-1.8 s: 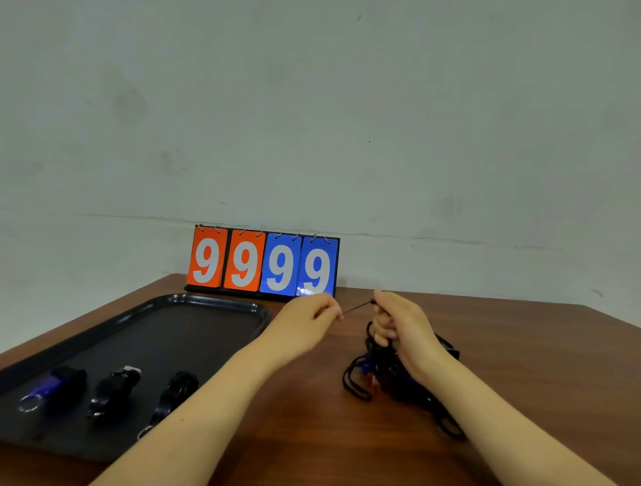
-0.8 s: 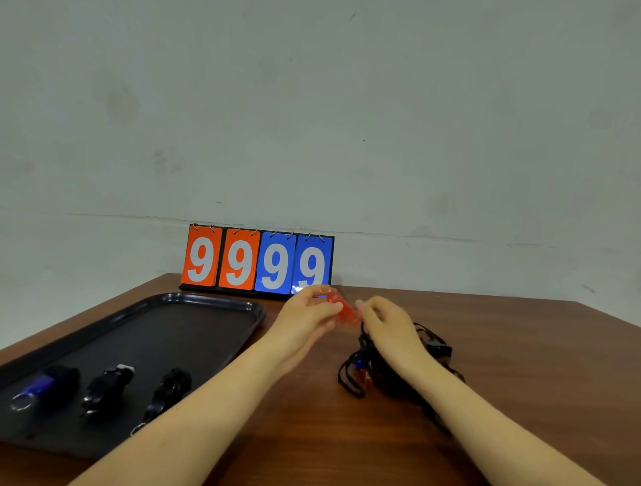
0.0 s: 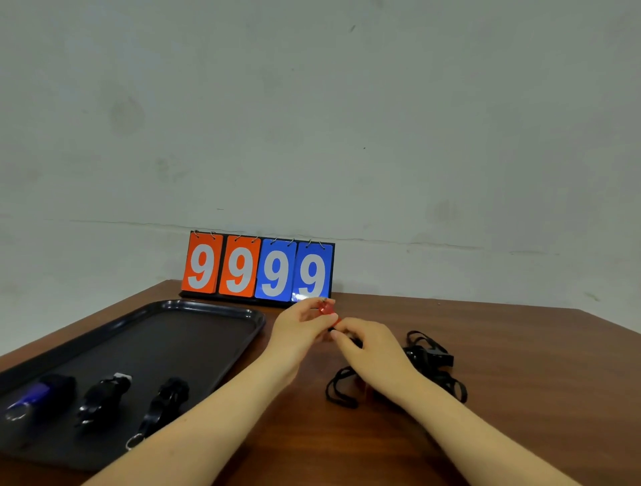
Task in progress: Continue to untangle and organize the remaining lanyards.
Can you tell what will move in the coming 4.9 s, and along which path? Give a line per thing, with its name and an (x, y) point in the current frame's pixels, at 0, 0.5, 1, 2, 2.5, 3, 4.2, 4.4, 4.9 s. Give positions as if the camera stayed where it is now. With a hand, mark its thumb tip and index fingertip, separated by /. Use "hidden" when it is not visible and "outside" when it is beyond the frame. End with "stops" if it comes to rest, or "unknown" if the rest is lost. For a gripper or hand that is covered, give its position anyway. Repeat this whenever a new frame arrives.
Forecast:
red whistle with black lanyard: (330, 315) (332, 312) (341, 319) (358, 302) (342, 304) (335, 316) (330, 315) (333, 318) (359, 316)
left hand: (336, 315)/(335, 300) (328, 307)/(334, 295) (340, 311)/(348, 298) (345, 299)/(355, 291) (328, 299)/(334, 289) (333, 313)/(339, 297) (324, 309)/(325, 294) (327, 311)/(334, 299) (353, 310)/(367, 302)
right hand: (331, 329)/(325, 336) (336, 323)/(329, 335) (347, 305)/(347, 325) (360, 308)/(349, 322) (341, 317)/(334, 332) (343, 319)/(336, 336) (342, 315)/(336, 336) (359, 304)/(350, 324) (360, 297)/(346, 301)

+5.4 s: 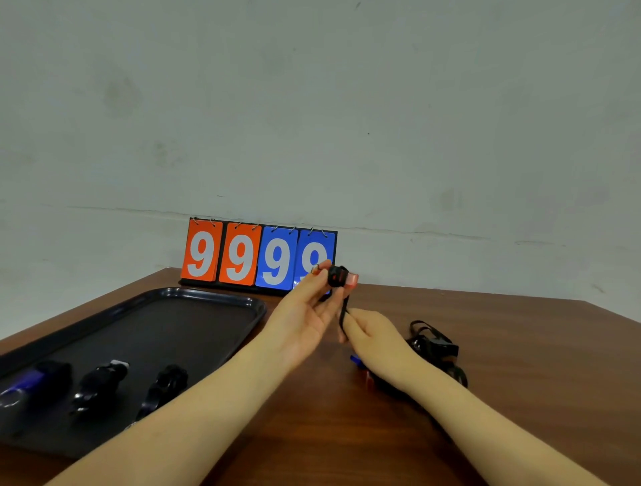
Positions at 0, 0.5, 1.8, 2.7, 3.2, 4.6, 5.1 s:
red whistle with black lanyard: (339, 277) (330, 295) (345, 290) (339, 298) (356, 309) (344, 313) (345, 319)
left hand: (328, 272)/(336, 264) (323, 285)/(321, 271) (333, 287)/(338, 275) (331, 289)/(336, 277) (351, 298)/(366, 299) (338, 298)/(346, 309) (344, 301)/(345, 316)
right hand: (339, 309)/(343, 341) (332, 319)/(335, 344) (354, 299)/(354, 327) (363, 288)/(354, 310) (367, 290)/(366, 317) (353, 300)/(345, 300) (351, 306)/(345, 308)

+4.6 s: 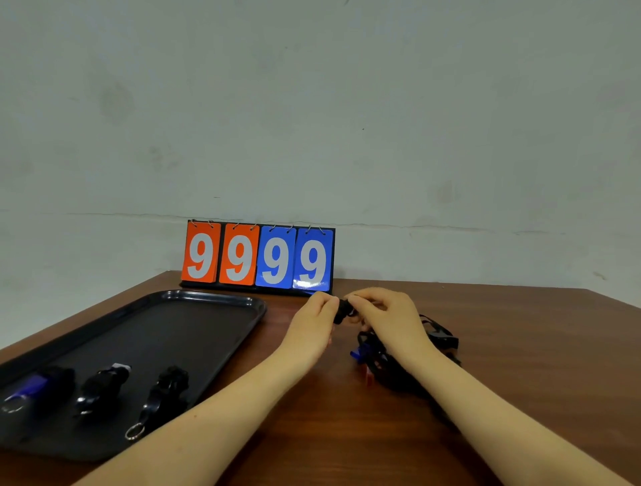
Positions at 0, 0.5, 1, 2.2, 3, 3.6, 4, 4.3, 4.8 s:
red whistle with black lanyard: (343, 310) (344, 316) (344, 311) (333, 303) (338, 311) (328, 304) (325, 300) (325, 303) (337, 316)
left hand: (336, 294)/(344, 306) (342, 297)/(344, 313) (339, 292)/(342, 305) (332, 289)/(344, 301) (343, 286)/(352, 320) (331, 280)/(341, 293) (328, 277)/(339, 294) (327, 283)/(339, 296) (340, 293)/(351, 307)
right hand: (350, 296)/(342, 297) (349, 302)/(343, 304) (347, 297)/(339, 296) (345, 297)/(339, 299) (354, 297)/(347, 297) (345, 299)/(344, 312) (354, 297)/(362, 306) (348, 300)/(356, 315) (360, 293)/(354, 296)

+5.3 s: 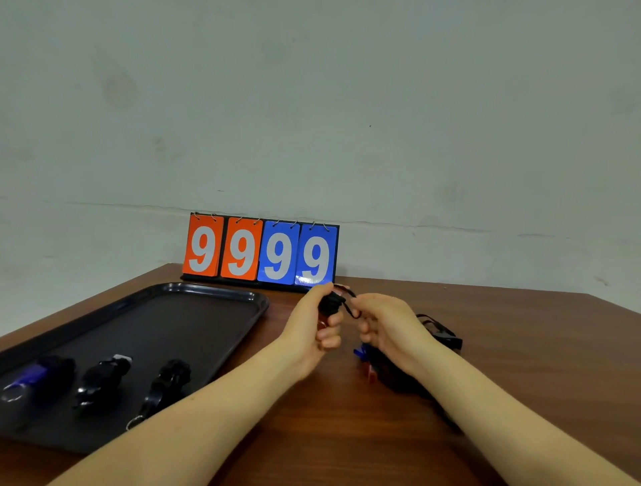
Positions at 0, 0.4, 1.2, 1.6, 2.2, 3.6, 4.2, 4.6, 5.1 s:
red whistle with black lanyard: (330, 305) (321, 302) (345, 308) (344, 319) (347, 311) (337, 298) (333, 297) (335, 291) (331, 299)
left hand: (332, 285)/(345, 300) (321, 288)/(337, 300) (346, 291)/(352, 303) (340, 299)/(344, 308) (343, 288)/(345, 300) (340, 287)/(357, 291) (336, 279)/(347, 290) (331, 275)/(349, 280) (301, 266)/(304, 251)
right hand: (350, 301)/(349, 310) (341, 302)/(340, 303) (354, 297)/(352, 297) (350, 305)/(349, 307) (353, 303)/(342, 302) (352, 294)/(344, 292) (348, 290)/(334, 298) (333, 296)/(332, 283) (327, 300)/(323, 296)

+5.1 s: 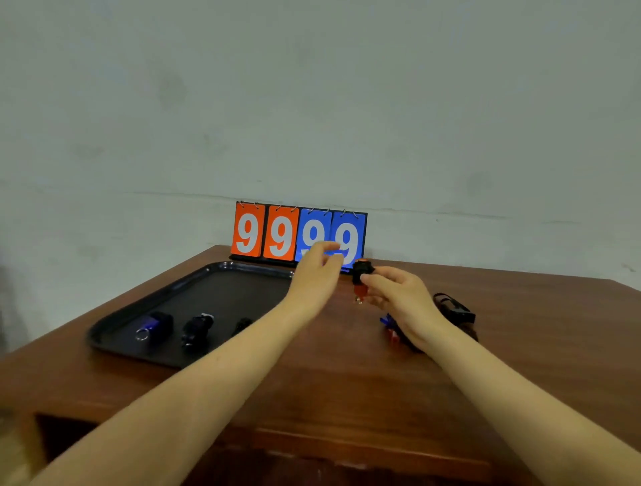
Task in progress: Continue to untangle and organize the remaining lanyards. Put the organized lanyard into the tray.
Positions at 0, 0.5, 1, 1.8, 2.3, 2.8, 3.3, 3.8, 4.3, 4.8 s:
red whistle with black lanyard: (362, 277) (266, 299) (193, 291) (190, 300) stops
red whistle with black lanyard: (393, 337) (393, 337) (393, 337) (393, 337) (393, 337) (390, 331) (345, 275) (314, 252) (321, 270) (326, 301)
left hand: (337, 250)/(339, 238) (115, 290)/(126, 286) (102, 307)/(128, 303) (114, 288)/(122, 288) (367, 335)/(376, 325) (413, 337)/(398, 315) (344, 267)/(349, 264) (312, 248)/(313, 245) (326, 264)/(328, 259) (381, 272)/(400, 291)
right hand: (359, 277)/(355, 274) (265, 297)/(262, 293) (192, 287)/(196, 292) (239, 295)/(236, 290) (415, 324)/(402, 322) (410, 328)/(414, 314) (429, 285)/(427, 269) (376, 278)/(381, 296) (429, 232)/(414, 234) (395, 256)/(387, 273)

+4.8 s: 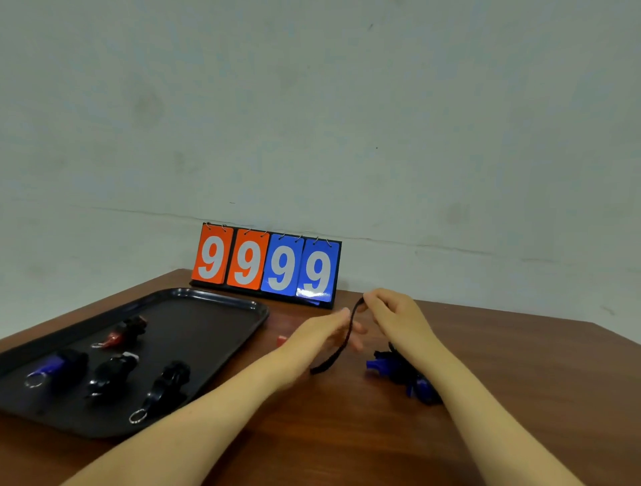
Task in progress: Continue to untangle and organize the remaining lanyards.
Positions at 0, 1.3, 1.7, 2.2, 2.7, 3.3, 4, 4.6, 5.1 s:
red whistle with black lanyard: (284, 340) (307, 351) (303, 353) (307, 333) (314, 322) (321, 344) (330, 316) (324, 319) (324, 309)
left hand: (348, 308)/(369, 331) (328, 297)/(337, 309) (331, 302)/(323, 325) (311, 319)/(309, 338) (320, 301)/(324, 317) (332, 326)/(340, 336) (326, 307)/(329, 299) (322, 308)/(325, 301) (316, 300)/(316, 291)
right hand: (364, 291)/(355, 309) (363, 297)/(357, 285) (374, 291)/(377, 309) (403, 311)/(403, 324) (340, 327)/(338, 347) (389, 294)/(387, 310) (356, 326)/(355, 335) (350, 306)/(338, 315) (322, 344)/(315, 353)

